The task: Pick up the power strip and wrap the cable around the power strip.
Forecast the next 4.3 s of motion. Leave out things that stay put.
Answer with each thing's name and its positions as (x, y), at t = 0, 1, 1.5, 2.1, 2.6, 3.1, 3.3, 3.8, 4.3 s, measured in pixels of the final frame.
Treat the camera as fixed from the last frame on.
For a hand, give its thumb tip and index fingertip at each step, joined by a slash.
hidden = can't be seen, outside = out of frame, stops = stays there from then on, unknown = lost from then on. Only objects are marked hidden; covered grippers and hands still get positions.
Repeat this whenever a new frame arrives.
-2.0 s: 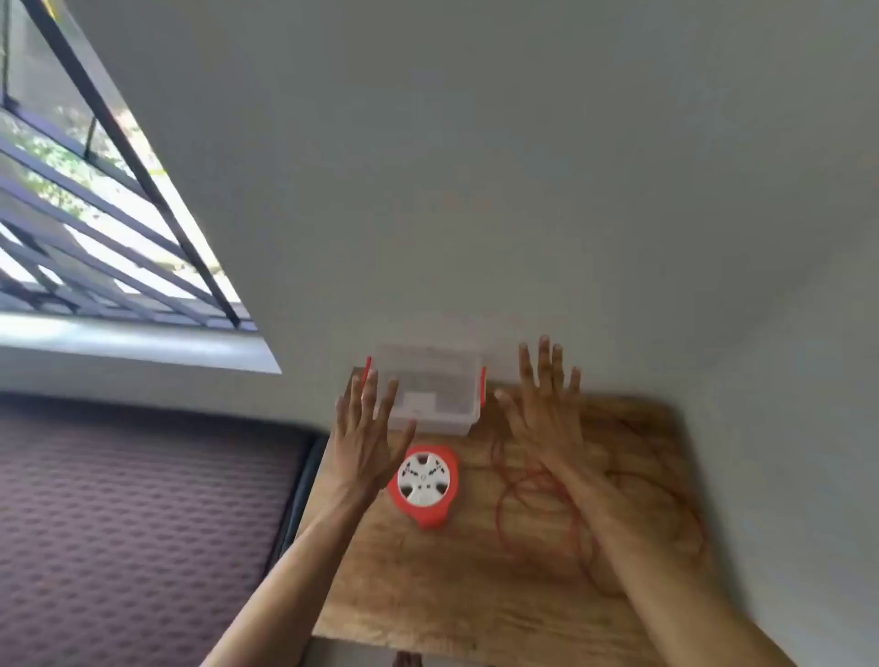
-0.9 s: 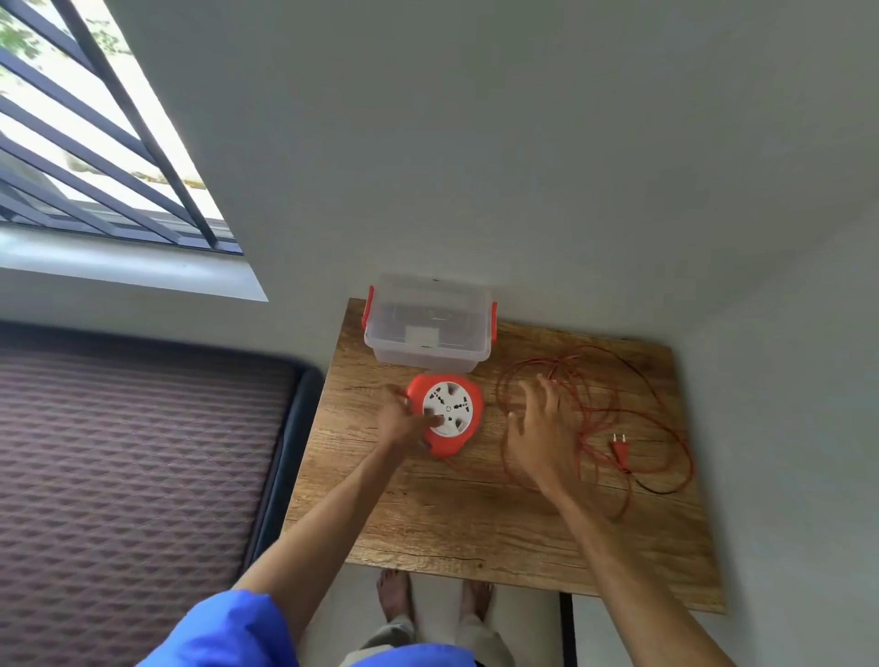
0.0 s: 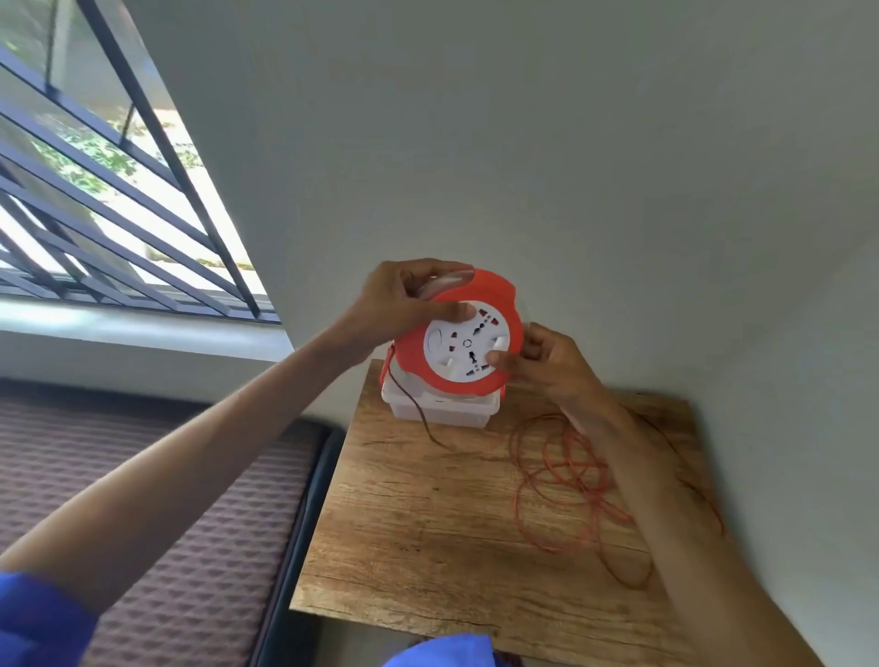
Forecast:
round red and white power strip reel with cable: (460, 336) (456, 401) (442, 375) (473, 364) (460, 351) (474, 361) (472, 359) (469, 363) (474, 352)
left hand: (472, 307)/(472, 267) (416, 352)/(455, 340) (412, 330)/(454, 322) (454, 310)/(487, 304) (431, 308)/(468, 298) (447, 312)/(489, 305) (447, 312)/(488, 304) (449, 309)/(485, 309) (445, 309)/(478, 302)
right hand: (489, 354)/(494, 334) (470, 372)/(461, 336) (477, 409)/(442, 370) (476, 379)/(466, 333) (476, 330)/(475, 345) (481, 380)/(458, 342) (479, 377)/(459, 328) (474, 377)/(454, 348) (497, 316)/(507, 318)

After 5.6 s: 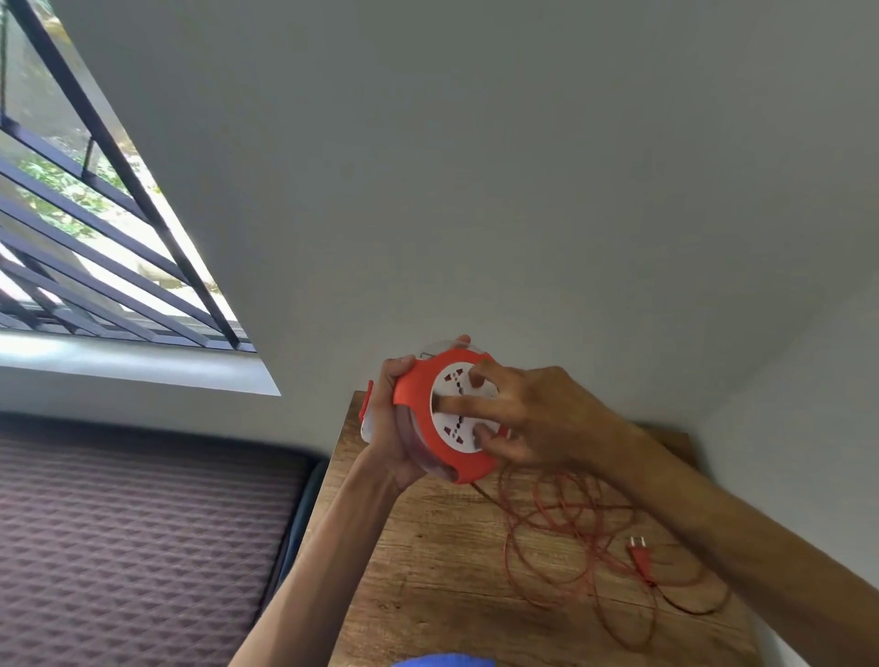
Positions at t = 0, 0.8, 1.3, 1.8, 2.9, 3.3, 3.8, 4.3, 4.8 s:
round red and white power strip reel with cable: (452, 413) (457, 410) (465, 393) (472, 405) (466, 400) (462, 414) (451, 399) (467, 414) (470, 408)
left hand: (423, 359)/(473, 353) (425, 352)/(479, 349) (445, 343)/(480, 336) (446, 345)/(496, 344) (432, 344)/(482, 339) (445, 349)/(496, 349) (429, 342)/(483, 336) (452, 351)/(498, 349) (445, 345)/(492, 341)
right hand: (475, 430)/(439, 392) (476, 428)/(449, 393) (496, 350)/(492, 409) (482, 430)/(462, 374) (489, 356)/(508, 391) (487, 438)/(458, 402) (475, 378)/(482, 372) (479, 432)/(462, 394) (477, 372)/(517, 391)

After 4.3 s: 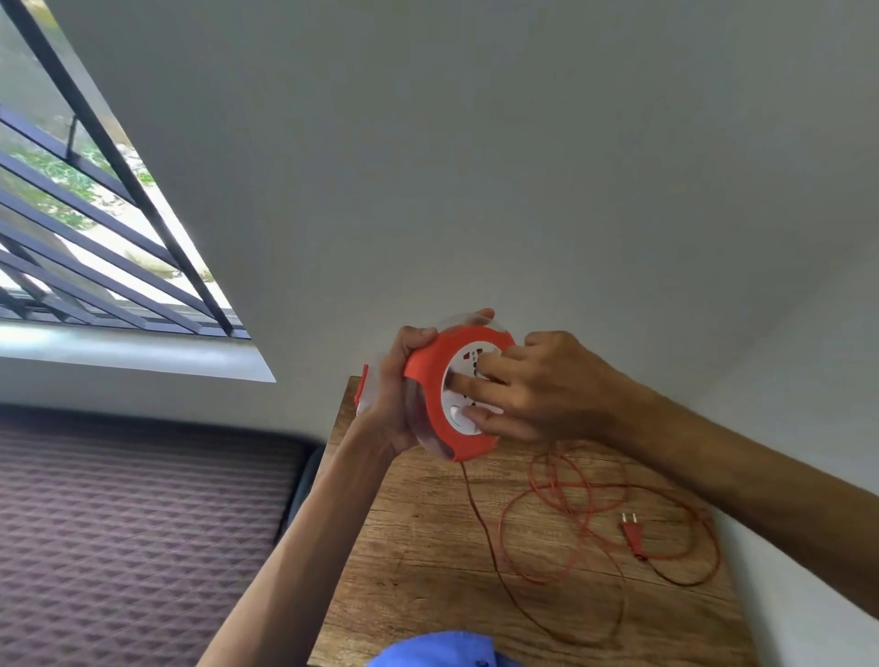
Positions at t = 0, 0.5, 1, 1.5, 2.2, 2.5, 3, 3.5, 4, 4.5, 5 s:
round red and white power strip reel with cable: (461, 391) (464, 385) (448, 369) (459, 360) (456, 379) (456, 362) (452, 375) (450, 358) (463, 377) (454, 380) (462, 379)
left hand: (446, 328)/(491, 328) (438, 322)/(486, 320) (420, 308)/(477, 306) (435, 301)/(476, 302) (435, 316)/(481, 318) (430, 304)/(476, 302) (429, 312)/(481, 315) (423, 300)/(469, 301) (442, 315)/(488, 309) (417, 325)/(471, 316) (429, 327)/(476, 320)
right hand: (473, 408)/(456, 370) (470, 349)/(511, 368) (479, 390)/(453, 352) (496, 322)/(491, 379) (460, 409)/(452, 347) (492, 316)/(495, 377) (471, 399)/(440, 350) (473, 327)/(482, 358) (454, 392)/(481, 347) (476, 403)/(471, 380) (471, 331)/(497, 381)

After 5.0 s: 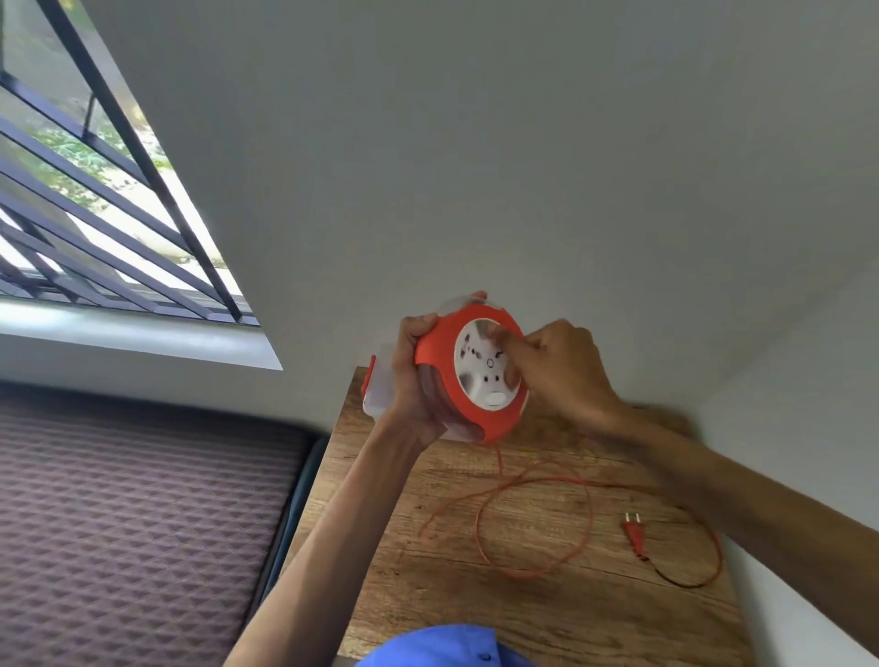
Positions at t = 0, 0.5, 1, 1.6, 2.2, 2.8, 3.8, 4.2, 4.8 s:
round red and white power strip reel with cable: (474, 371) (469, 383) (481, 360) (481, 368) (473, 368) (468, 357) (476, 391) (480, 394) (470, 360)
left hand: (443, 317)/(489, 313) (435, 325)/(489, 320) (453, 304)/(499, 299) (452, 312)/(504, 302) (452, 305)/(503, 305) (447, 293)/(494, 295) (458, 324)/(507, 331) (455, 326)/(510, 331) (451, 297)/(494, 304)
right hand: (485, 323)/(509, 375) (489, 410)/(458, 386) (510, 311)/(511, 366) (476, 360)/(505, 331) (493, 398)/(456, 365) (484, 327)/(494, 320) (522, 416)/(463, 396) (493, 417)/(469, 363) (499, 382)/(464, 345)

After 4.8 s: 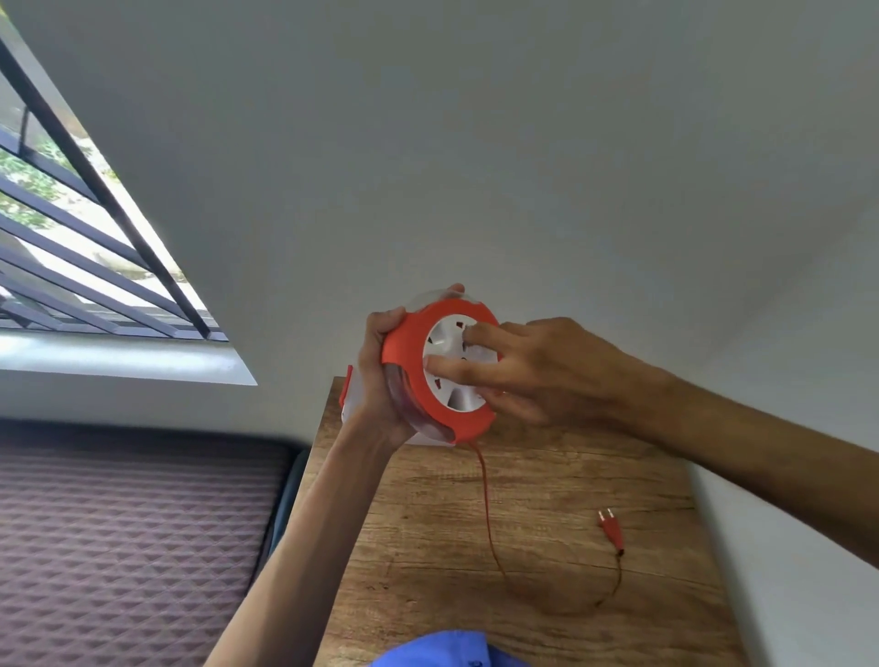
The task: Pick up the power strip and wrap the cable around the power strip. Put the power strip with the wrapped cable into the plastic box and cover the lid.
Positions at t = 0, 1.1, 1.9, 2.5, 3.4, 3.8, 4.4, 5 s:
round red and white power strip reel with cable: (444, 369) (448, 371) (445, 379) (442, 382) (426, 382) (454, 402) (481, 467) (486, 470)
left hand: (421, 306)/(466, 310) (421, 308)/(465, 305) (420, 321)/(461, 312) (416, 326)/(454, 324) (381, 337)/(429, 326) (421, 365)/(442, 347) (385, 445)/(401, 450) (341, 415)/(340, 423)
right hand: (474, 390)/(435, 355) (483, 397)/(458, 363) (481, 348)/(480, 403) (452, 422)/(433, 361) (489, 360)/(507, 372) (482, 428)/(482, 431) (507, 458)/(510, 449) (504, 440)/(514, 433)

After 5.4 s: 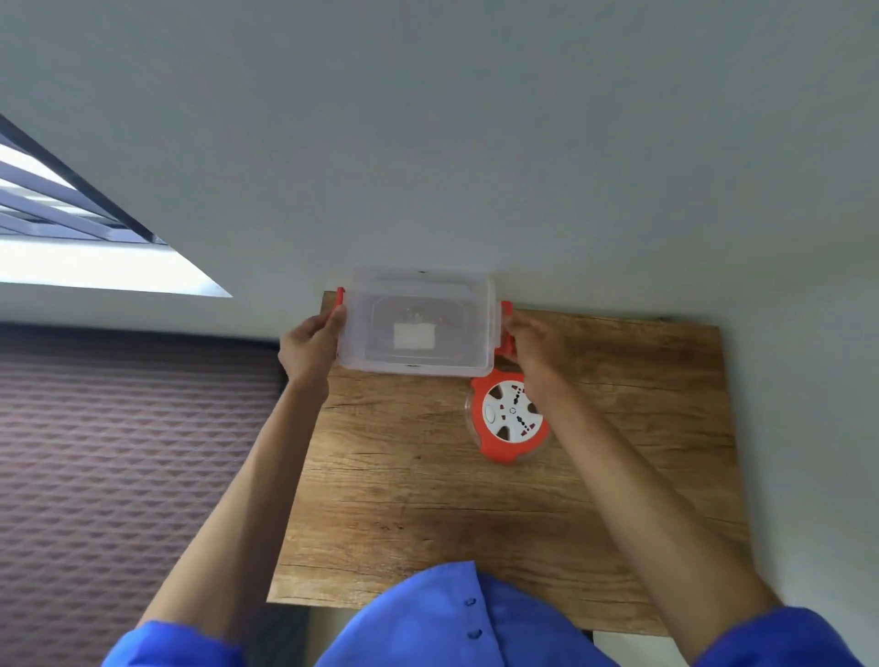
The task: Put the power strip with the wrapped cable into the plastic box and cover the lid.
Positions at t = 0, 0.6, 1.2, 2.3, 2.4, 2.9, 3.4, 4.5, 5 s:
round red and white power strip reel with cable: (508, 414) (506, 421) (528, 420) (528, 420) (528, 420) (528, 420) (528, 420) (551, 338) (399, 339)
clear plastic lid: (418, 320) (421, 325) (431, 331) (429, 323) (429, 324) (424, 349) (413, 421) (418, 441) (418, 441)
left hand: (337, 307)/(336, 314) (359, 335)/(334, 319) (360, 336)/(358, 325) (324, 260)/(364, 307) (308, 259)/(358, 306) (333, 310)/(360, 313) (332, 377)/(330, 365) (323, 340)/(344, 326) (325, 337)/(333, 323)
right hand: (504, 320)/(497, 325) (501, 429)/(528, 409) (521, 355)/(518, 351) (518, 320)/(505, 322) (521, 322)/(513, 325) (508, 320)/(499, 329) (487, 437)/(490, 423) (556, 338)/(575, 294) (401, 322)/(411, 289)

